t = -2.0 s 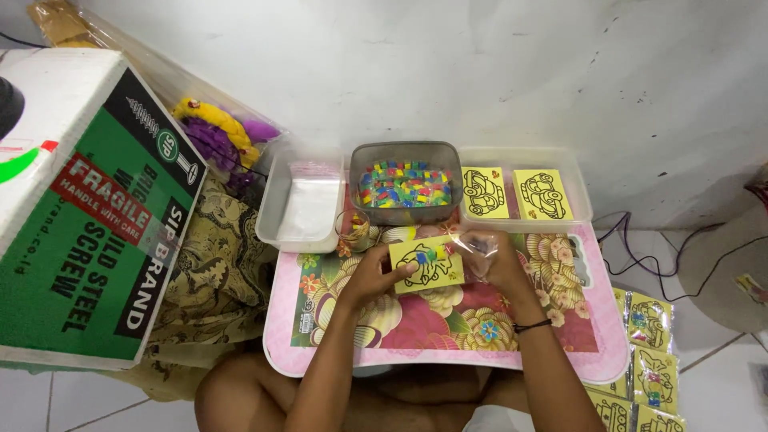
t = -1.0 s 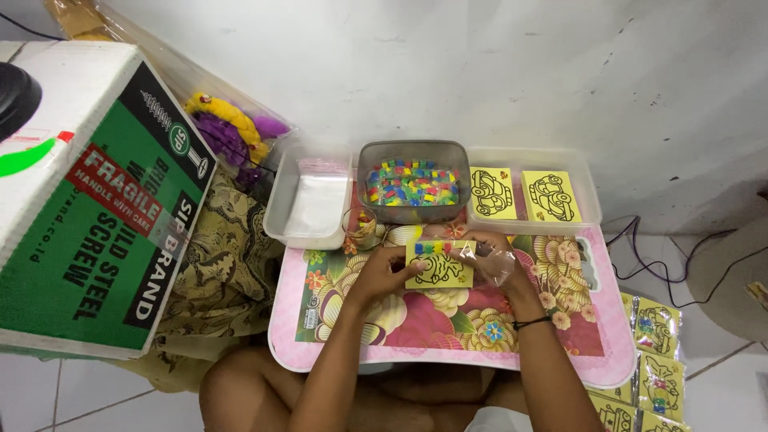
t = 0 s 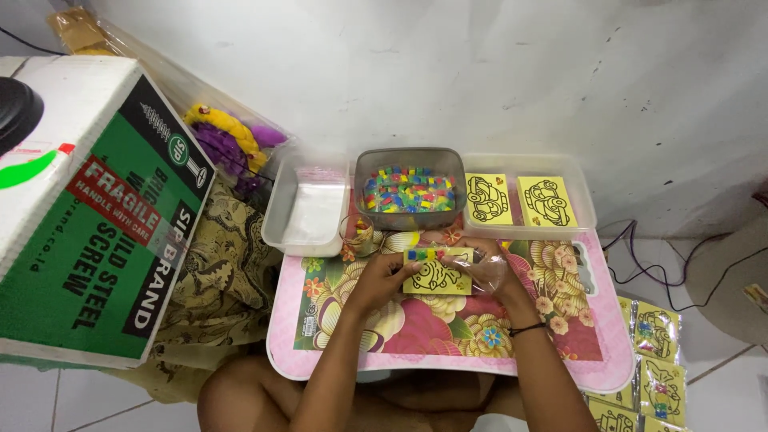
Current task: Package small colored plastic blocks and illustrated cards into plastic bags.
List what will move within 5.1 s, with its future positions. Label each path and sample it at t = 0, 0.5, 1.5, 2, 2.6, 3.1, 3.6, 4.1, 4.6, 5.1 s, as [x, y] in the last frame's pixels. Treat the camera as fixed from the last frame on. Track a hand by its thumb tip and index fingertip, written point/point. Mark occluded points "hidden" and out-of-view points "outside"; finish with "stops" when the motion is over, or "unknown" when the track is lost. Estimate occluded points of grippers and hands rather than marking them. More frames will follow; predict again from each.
yellow fish picture card: [438, 271] [437, 271] [428, 257] [427, 256] [428, 258] [429, 262] [428, 258] [432, 274] [435, 267] [436, 260]
clear plastic bag: [472, 270] [470, 270] [460, 252] [459, 254] [460, 257] [460, 259] [461, 257] [451, 275] [452, 271] [453, 267]
left hand: [420, 265]/[420, 277] [421, 267]/[419, 275] [407, 251]/[416, 256] [406, 248]/[415, 254] [408, 251]/[417, 257] [408, 250]/[415, 261] [406, 248]/[415, 258] [412, 250]/[409, 264] [411, 258]/[417, 247] [410, 253]/[416, 247]
right hand: [445, 262]/[448, 261] [446, 259]/[449, 259] [487, 247]/[472, 246] [478, 250]/[465, 242] [461, 257]/[463, 243] [462, 256]/[462, 250] [506, 232]/[502, 249] [381, 229]/[379, 219] [390, 248]/[373, 239] [375, 237]/[371, 234]

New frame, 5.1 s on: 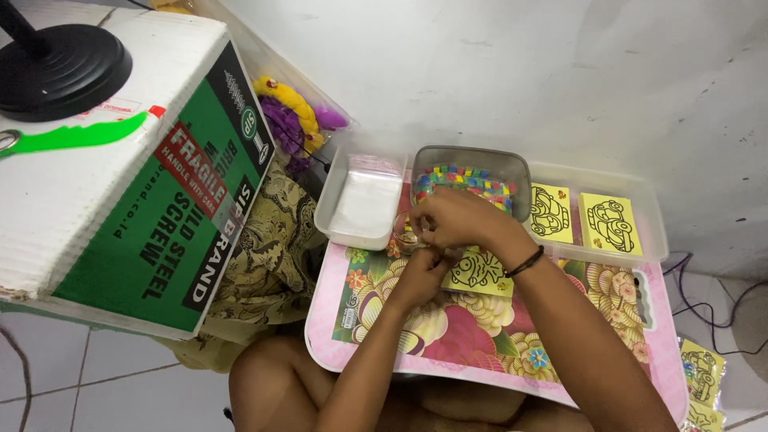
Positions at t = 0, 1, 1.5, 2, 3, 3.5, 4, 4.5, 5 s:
clear plastic bag: [497, 281] [492, 284] [499, 281] [505, 274] stops
thin wooden stick: hidden hidden hidden [571, 261] [559, 273] hidden hidden hidden [560, 274]
right hand: [426, 239]/[421, 236] [418, 240]/[409, 239] [429, 229]/[426, 221] [567, 258]/[570, 260] [554, 274]/[562, 276] [559, 271]/[564, 275] [559, 268]/[566, 276] [562, 268]/[568, 272] [554, 273]/[559, 277]

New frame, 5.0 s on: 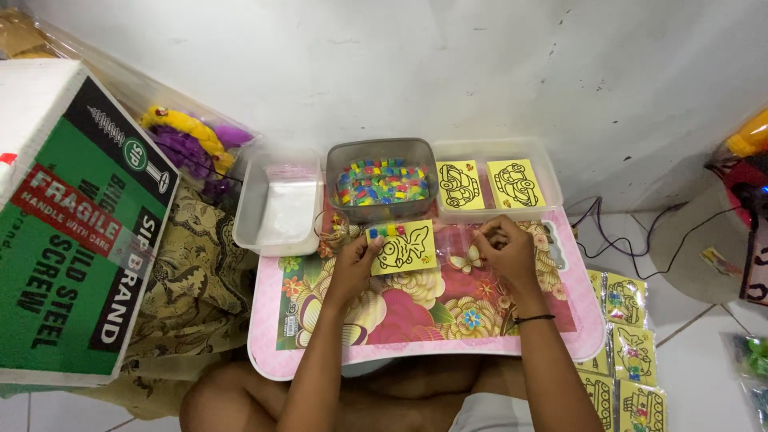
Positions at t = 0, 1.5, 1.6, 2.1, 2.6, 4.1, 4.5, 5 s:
thin wooden stick: [480, 233] [478, 229] [478, 229] [469, 235] [461, 231] [468, 232] stops

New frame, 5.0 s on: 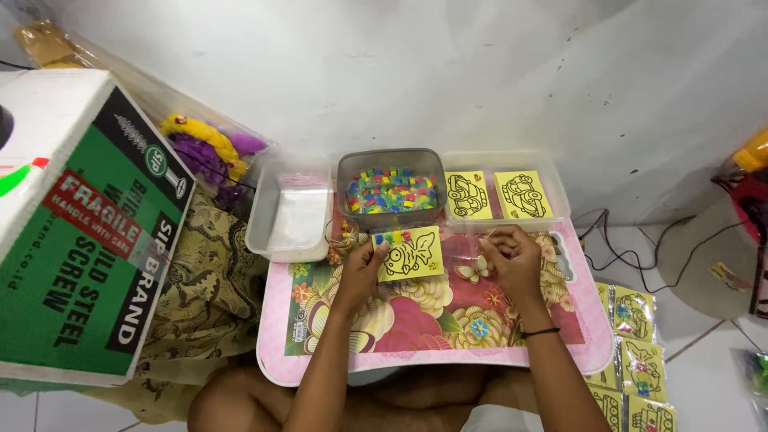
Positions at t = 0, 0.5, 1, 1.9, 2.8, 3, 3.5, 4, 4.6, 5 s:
yellow fish picture card: [408, 253] [409, 255] [412, 260] [414, 261] stops
clear plastic bag: [444, 250] [445, 249] [447, 257] stops
left hand: [385, 243]/[397, 245] [386, 244]/[398, 248] [388, 249]/[397, 257] [391, 249]/[399, 261] [405, 264]/[403, 270] stops
right hand: [481, 240]/[487, 238] [482, 236]/[482, 233] [476, 248]/[479, 242] [451, 257]/[447, 241] [446, 254]/[446, 248] [449, 250]/[447, 243] [440, 266]/[439, 260] [440, 266]/[438, 258] [447, 256]/[443, 250] [446, 259]/[441, 253]

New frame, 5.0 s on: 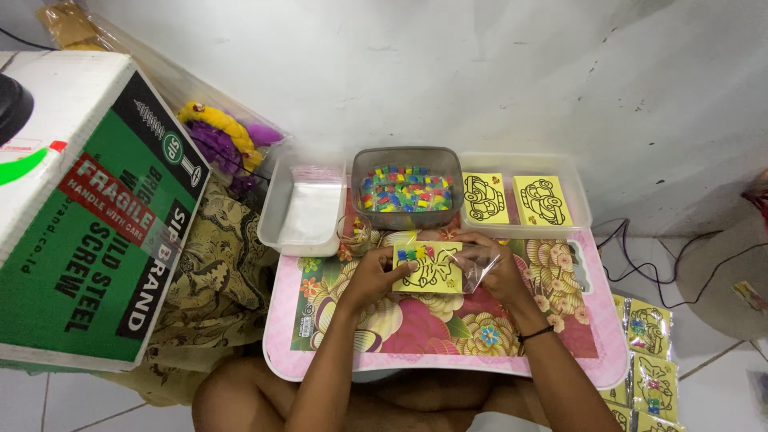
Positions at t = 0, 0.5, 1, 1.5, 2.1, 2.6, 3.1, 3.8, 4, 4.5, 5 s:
left hand: [416, 265]/[415, 267] [415, 267]/[416, 267] [416, 267]/[414, 271] [414, 262]/[416, 262] [413, 263]/[415, 262] [413, 263]/[415, 264] [410, 259]/[412, 256] stops
right hand: [458, 262]/[453, 256] [448, 268]/[445, 258] [447, 267]/[447, 261] [452, 263]/[447, 260] [463, 262]/[453, 258] [467, 259]/[447, 257] [517, 237]/[471, 237] [479, 265]/[461, 234] [476, 265]/[476, 225] [471, 264]/[455, 235] [466, 269]/[439, 259]

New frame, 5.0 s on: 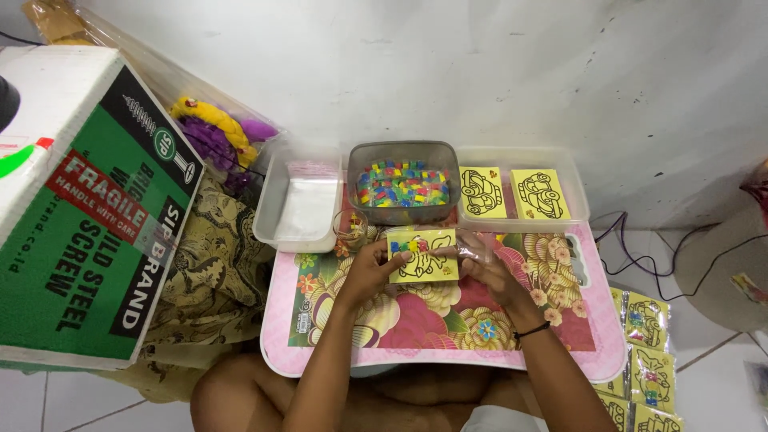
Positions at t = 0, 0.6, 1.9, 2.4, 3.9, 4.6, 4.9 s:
yellow fish picture card: [422, 257] [422, 256] [425, 255] [429, 256] [438, 273] [433, 274] [432, 275]
clear plastic bag: [454, 253] [454, 253] [444, 245] [433, 242] [439, 260] [433, 266] [432, 266]
left hand: [409, 256]/[411, 252] [409, 255]/[413, 249] [413, 266]/[416, 262] [423, 271]/[417, 259] [417, 253]/[415, 233] [407, 249]/[408, 234] [405, 247]/[403, 246]
right hand: [465, 263]/[437, 253] [461, 262]/[438, 257] [450, 264]/[453, 270] [456, 242]/[451, 238] [455, 252]/[464, 221] [451, 255]/[450, 240] [456, 248]/[452, 240]

